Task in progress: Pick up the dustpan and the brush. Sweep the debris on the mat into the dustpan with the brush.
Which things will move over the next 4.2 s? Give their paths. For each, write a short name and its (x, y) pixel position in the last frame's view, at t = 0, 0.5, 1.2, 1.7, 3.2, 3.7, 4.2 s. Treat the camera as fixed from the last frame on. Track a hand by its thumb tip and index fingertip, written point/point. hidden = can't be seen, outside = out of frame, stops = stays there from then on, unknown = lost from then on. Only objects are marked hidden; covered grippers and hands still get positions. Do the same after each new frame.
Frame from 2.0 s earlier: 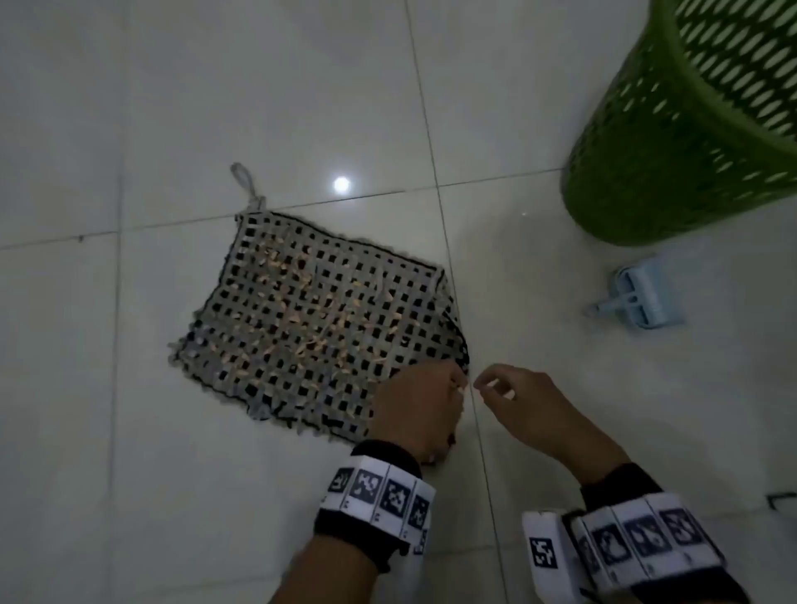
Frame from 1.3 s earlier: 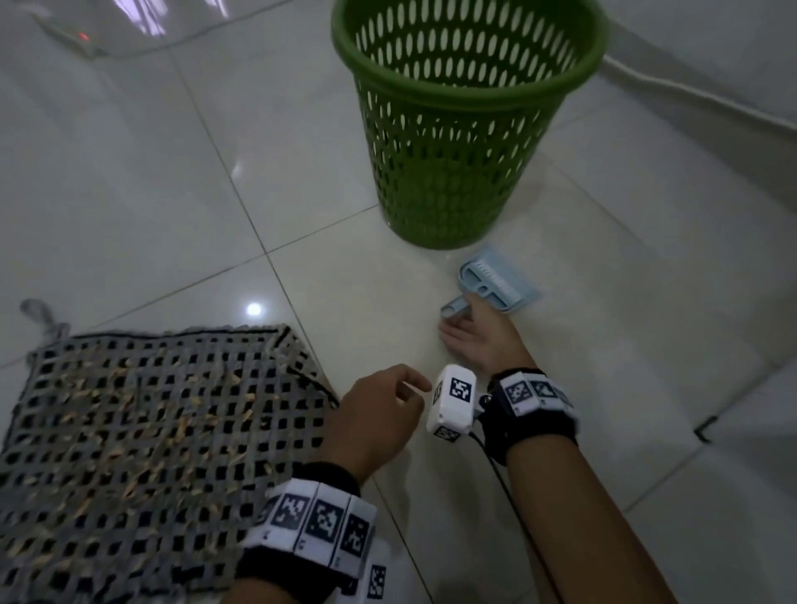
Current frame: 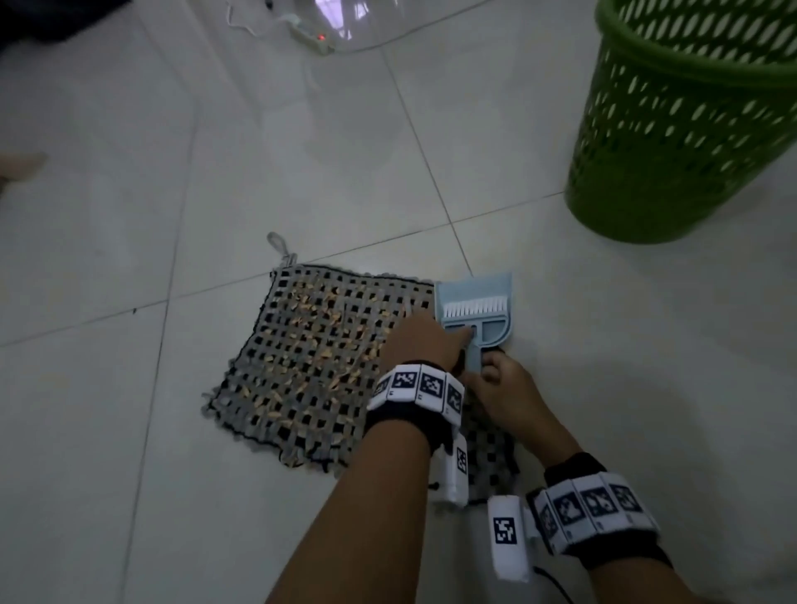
small light blue dustpan: (474, 311) (445, 311) (361, 324) (275, 353) (289, 377) (287, 386) (281, 407)
small light blue hand brush: (474, 318) (442, 313) (325, 291) (240, 304) (246, 340) (196, 352) (225, 371)
left hand: (476, 326)/(440, 344) (440, 319)/(434, 336) (310, 275)/(310, 282) (256, 295)/(239, 285) (256, 342)/(263, 342) (202, 350)/(212, 342) (240, 366)/(247, 378)
right hand: (462, 368)/(466, 368) (439, 365)/(434, 366) (407, 349)/(405, 376) (346, 378)/(349, 373) (344, 388)/(349, 371) (348, 391)/(348, 383) (342, 406)/(344, 403)

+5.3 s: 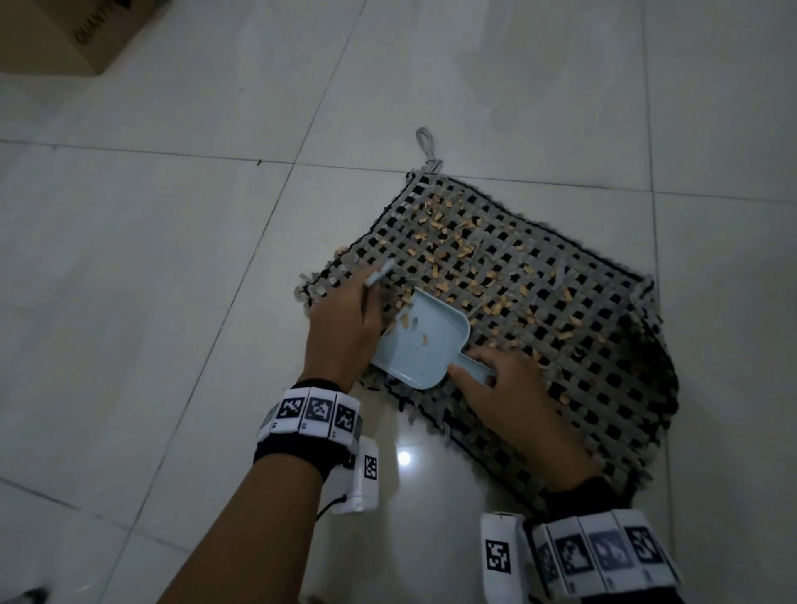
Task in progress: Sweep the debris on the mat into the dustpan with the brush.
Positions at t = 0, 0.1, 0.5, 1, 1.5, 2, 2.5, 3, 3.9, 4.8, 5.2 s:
small light blue dustpan: (423, 341) (435, 340) (432, 344) (433, 340) (437, 340) (451, 355) (460, 357) (467, 359) (467, 356) (486, 362) (487, 362)
small light blue hand brush: (376, 276) (405, 291) (399, 301) (392, 282) (393, 289) (394, 289) (423, 312) (448, 344) (418, 310) (436, 316) (444, 324)
left hand: (378, 280)/(384, 275) (404, 291)/(404, 296) (404, 299)/(398, 305) (397, 282)/(397, 277) (395, 290)/(398, 282) (397, 293)/(404, 282) (432, 315)/(430, 308) (448, 348)/(452, 326) (420, 313)/(416, 321) (435, 321)/(439, 308) (450, 331)/(451, 338)
right hand: (454, 362)/(458, 367) (462, 363)/(467, 371) (452, 370)/(462, 382) (456, 368)/(463, 382) (460, 361)/(463, 378) (478, 378)/(486, 390) (476, 377)/(480, 388) (478, 379)/(481, 393) (489, 380)/(498, 396) (508, 381)/(520, 395) (506, 383)/(516, 394)

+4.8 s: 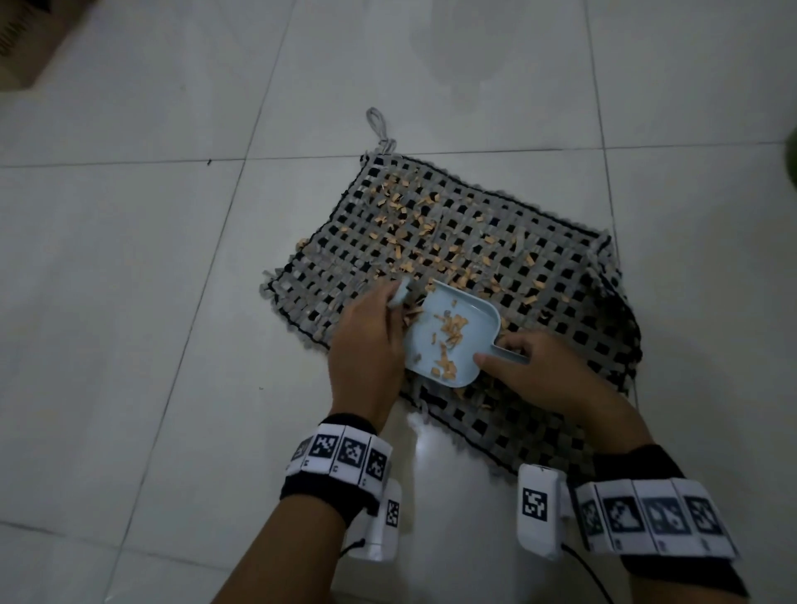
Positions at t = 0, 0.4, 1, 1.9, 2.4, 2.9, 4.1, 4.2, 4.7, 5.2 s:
small light blue dustpan: (453, 335) (455, 335) (450, 336) (448, 337) (454, 336) (455, 342) (420, 273) (418, 273) (426, 275) (435, 275)
small light blue hand brush: (398, 295) (407, 303) (410, 299) (403, 281) (414, 270) (430, 281) (391, 213) (392, 191) (404, 208) (406, 209)
left hand: (398, 300)/(402, 288) (414, 309)/(416, 315) (418, 301)/(420, 297) (404, 283)/(403, 287) (413, 286)/(400, 307) (434, 278)/(430, 270) (378, 211)/(386, 201) (379, 196)/(389, 185) (389, 210)/(402, 198) (394, 209)/(409, 201)
right hand: (476, 351)/(489, 362) (475, 353)/(486, 363) (471, 354)/(485, 371) (473, 353)/(490, 371) (478, 355)/(492, 374) (475, 364)/(476, 382) (426, 297)/(427, 325) (426, 296)/(421, 317) (432, 296)/(425, 315) (443, 296)/(437, 318)

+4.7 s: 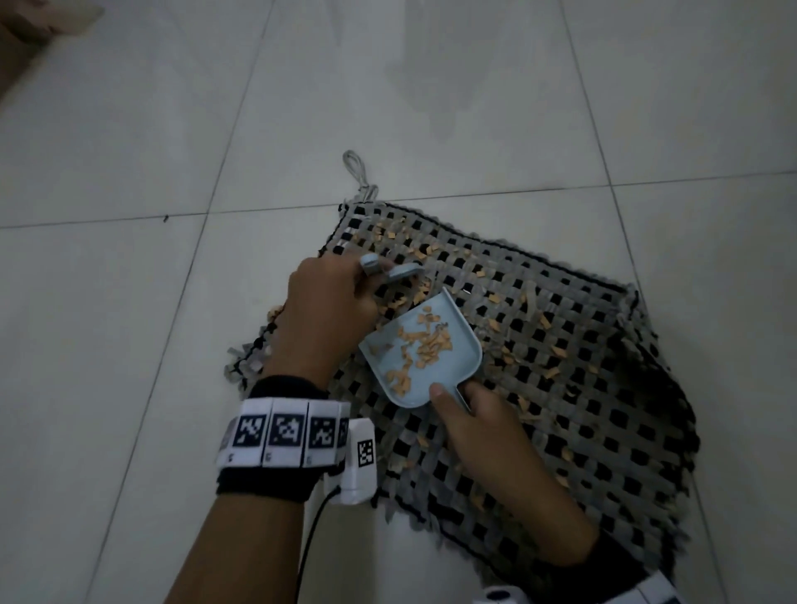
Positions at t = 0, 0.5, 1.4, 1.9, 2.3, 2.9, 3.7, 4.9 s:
small light blue dustpan: (425, 351) (436, 350) (446, 365) (458, 350) (415, 316) (423, 318) (434, 321) (439, 336)
small light blue hand brush: (392, 271) (396, 274) (413, 323) (376, 262) (355, 236) (370, 238) (390, 203) (378, 260)
left hand: (376, 276)/(389, 261) (381, 276)/(399, 265) (397, 312)/(415, 302) (364, 258)/(380, 246) (348, 241)/(351, 250) (354, 229)/(357, 236) (377, 207)/(391, 194) (365, 260)/(374, 256)
right hand: (434, 380)/(427, 399) (448, 380)/(442, 403) (457, 392)/(459, 423) (471, 377)/(460, 397) (429, 339)/(436, 365) (436, 342)/(438, 371) (446, 343)/(440, 366) (455, 355)/(450, 374)

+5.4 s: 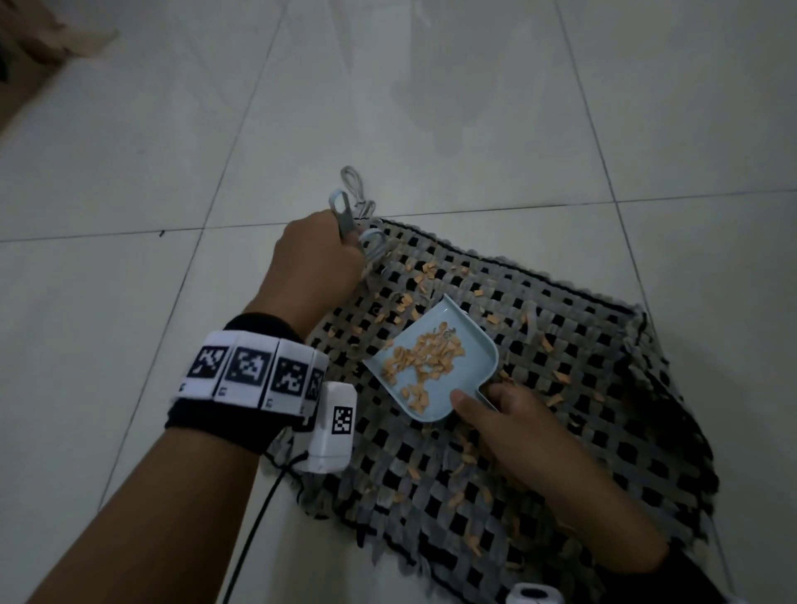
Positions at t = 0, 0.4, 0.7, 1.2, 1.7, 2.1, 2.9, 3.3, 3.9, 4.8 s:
small light blue dustpan: (435, 361) (435, 360) (435, 360) (435, 363) (434, 365) (436, 369) (442, 395) (444, 404) (455, 407) (397, 296)
small light blue hand brush: (361, 243) (359, 257) (344, 254) (357, 253) (333, 272) (321, 260) (388, 332) (375, 321) (410, 359) (345, 205)
left hand: (349, 229)/(355, 236) (346, 243)/(355, 251) (335, 253)/(344, 247) (345, 246)/(354, 246) (324, 271)/(332, 273) (316, 259)/(320, 259) (379, 338)/(384, 356) (378, 319)/(381, 332) (414, 364)/(410, 372) (333, 201)/(337, 208)
right hand: (449, 384)/(453, 405) (456, 383)/(456, 401) (455, 382)/(456, 396) (451, 385)/(454, 393) (455, 388)/(452, 395) (457, 395)/(452, 400) (458, 423)/(477, 458) (470, 432)/(490, 467) (477, 437)/(495, 475) (417, 310)/(433, 351)

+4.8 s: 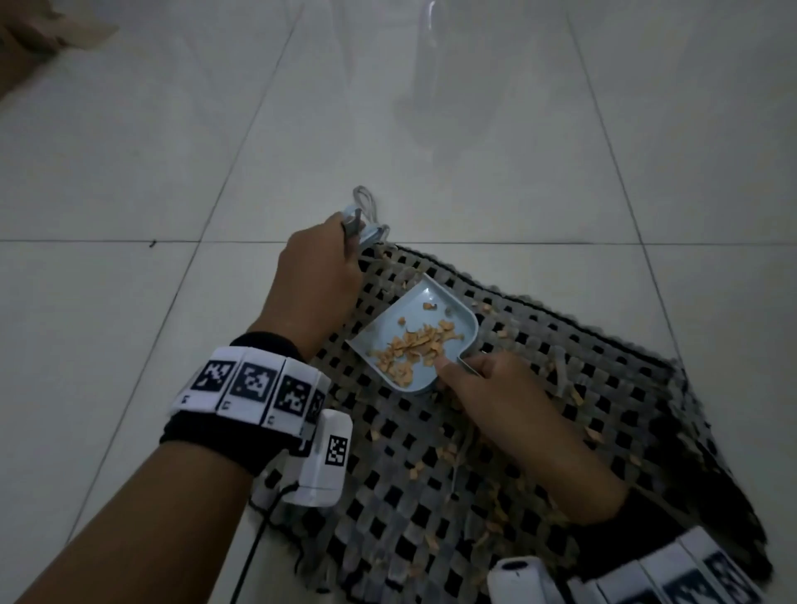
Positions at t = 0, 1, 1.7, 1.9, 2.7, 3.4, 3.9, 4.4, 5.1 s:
small light blue dustpan: (416, 335) (434, 342) (442, 350) (440, 352) (449, 362) (450, 363) (460, 368) (469, 378) (481, 401)
small light blue hand brush: (365, 233) (398, 266) (410, 296) (408, 251) (378, 249) (404, 275) (411, 303) (429, 332) (425, 345)
left hand: (353, 228)/(355, 235) (394, 260)/(395, 264) (395, 284)/(411, 286) (400, 247)/(413, 238) (365, 246)/(374, 246) (395, 268)/(403, 264) (398, 295)/(413, 292) (409, 315)/(437, 310) (416, 346)/(429, 340)
right hand: (439, 353)/(453, 396) (453, 364)/(475, 417) (461, 375)/(473, 424) (464, 378)/(466, 423) (473, 385)/(484, 438) (475, 388)/(481, 433) (481, 392)/(488, 441) (490, 401)/(494, 449) (504, 428)/(527, 489)

